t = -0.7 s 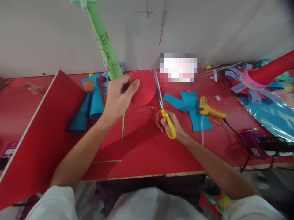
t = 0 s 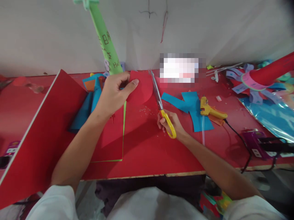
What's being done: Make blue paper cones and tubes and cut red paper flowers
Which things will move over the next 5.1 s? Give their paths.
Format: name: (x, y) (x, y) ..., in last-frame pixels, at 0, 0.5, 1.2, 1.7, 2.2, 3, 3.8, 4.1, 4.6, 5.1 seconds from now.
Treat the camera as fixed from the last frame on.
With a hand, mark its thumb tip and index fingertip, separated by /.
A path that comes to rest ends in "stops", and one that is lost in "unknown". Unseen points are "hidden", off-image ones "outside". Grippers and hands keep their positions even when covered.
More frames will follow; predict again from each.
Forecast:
red paper flower cutout: (141, 87) (135, 84) (143, 76) (148, 83) (145, 80) (147, 79) (145, 76) (143, 74) (140, 71) (147, 81)
left hand: (140, 83)/(125, 87) (134, 80)/(120, 82) (152, 85)/(144, 94) (157, 91)/(150, 101) (155, 88)/(148, 100) (152, 88)/(142, 102) (149, 83)/(139, 94) (145, 84)/(135, 90) (148, 82)/(139, 84) (155, 91)/(150, 93)
right hand: (160, 118)/(161, 121) (159, 116)/(161, 121) (163, 118)/(156, 120) (163, 120)/(157, 120) (162, 118)/(163, 122) (164, 117)/(163, 120) (164, 114)/(163, 119) (159, 114)/(163, 118) (166, 116)/(156, 118) (163, 119)/(155, 120)

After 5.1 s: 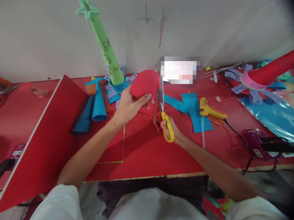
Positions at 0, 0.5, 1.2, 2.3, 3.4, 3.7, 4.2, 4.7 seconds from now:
red paper flower cutout: (146, 84) (144, 82) (145, 83) (143, 80) (131, 71) (141, 78) (143, 82) (145, 84)
left hand: (154, 94)/(148, 95) (153, 91)/(145, 93) (151, 92)/(144, 98) (143, 89)/(138, 91) (139, 84)/(133, 83) (144, 88)/(139, 90) (147, 92)/(142, 93) (148, 93)/(143, 95)
right hand: (162, 121)/(155, 122) (160, 120)/(159, 122) (160, 118)/(159, 122) (159, 117)/(163, 120) (162, 114)/(161, 118) (160, 119)/(154, 122) (161, 119)/(157, 120) (161, 118)/(160, 121)

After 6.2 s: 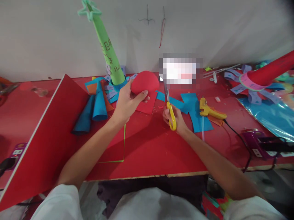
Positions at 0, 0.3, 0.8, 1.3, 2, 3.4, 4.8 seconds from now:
red paper flower cutout: (145, 84) (143, 81) (143, 83) (143, 83) (143, 83) (143, 83) (137, 76)
left hand: (150, 91)/(146, 84) (146, 89)/(140, 84) (146, 89)/(140, 84) (148, 90)/(141, 85) (146, 90)/(140, 87) (144, 88)/(136, 78) (135, 78)/(126, 70)

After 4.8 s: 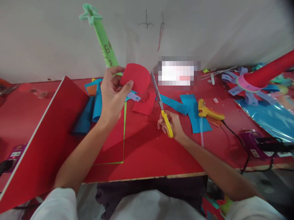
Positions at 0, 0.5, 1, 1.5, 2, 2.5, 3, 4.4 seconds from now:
yellow and red handled scissors: (163, 111) (152, 114) (154, 120) stops
red paper flower cutout: (136, 78) (140, 79) (153, 88) (160, 103) (162, 106) (154, 103) (156, 105) (158, 100)
left hand: (135, 80)/(125, 72) (138, 82)/(133, 84) (149, 92)/(143, 98) (152, 105)/(149, 107) (155, 109)/(156, 107) unknown
right hand: (154, 118)/(162, 120) (157, 120)/(156, 113) (162, 111)/(159, 112) (176, 101)/(165, 102) (166, 108)/(166, 101) (160, 111)/(159, 105) (160, 110)/(163, 113) (167, 104)/(171, 110)

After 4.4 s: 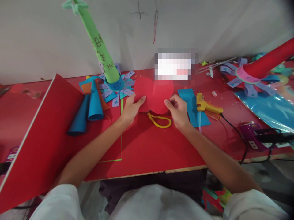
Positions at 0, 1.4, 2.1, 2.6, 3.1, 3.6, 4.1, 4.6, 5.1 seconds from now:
yellow and red handled scissors: (152, 116) (152, 116) (152, 116) (152, 116) (149, 112) (152, 105) (161, 100) stops
red paper flower cutout: (154, 95) (157, 102) (148, 107) (137, 101) (122, 95) (120, 92) (127, 97) (134, 102) (142, 107)
left hand: (147, 96)/(146, 94) (151, 99)/(146, 94) (141, 106)/(137, 101) (130, 98)/(128, 98) (124, 96)/(121, 99) (121, 96)/(122, 99) (126, 97)/(124, 96) unknown
right hand: (163, 99)/(168, 106) (161, 102)/(162, 95) (158, 104)/(159, 108) (155, 110)/(155, 104) (154, 116)/(152, 108) (157, 109)/(157, 100) (164, 102)/(165, 99) (166, 103)/(158, 94) (165, 107)/(153, 106)

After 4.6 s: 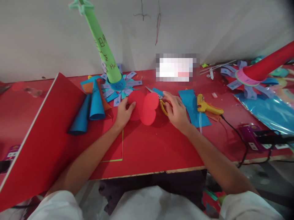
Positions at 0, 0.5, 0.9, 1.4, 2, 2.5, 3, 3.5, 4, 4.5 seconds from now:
red paper flower cutout: (136, 101) (144, 107) (145, 103) (152, 111) (152, 111) (147, 116) (144, 118) stops
blue paper cone: (96, 103) (96, 103) (96, 103) (96, 103) (96, 103) (96, 103) (96, 103) (96, 103) (88, 99) (148, 82)
right hand: (167, 103)/(160, 94) (166, 107)/(155, 106) (160, 107)/(156, 98) (155, 109)/(153, 107) (156, 108)/(155, 105) (156, 110)/(158, 92) (148, 125)/(142, 119) (147, 125)/(141, 118) (148, 124)/(141, 119) (153, 119)/(144, 117)

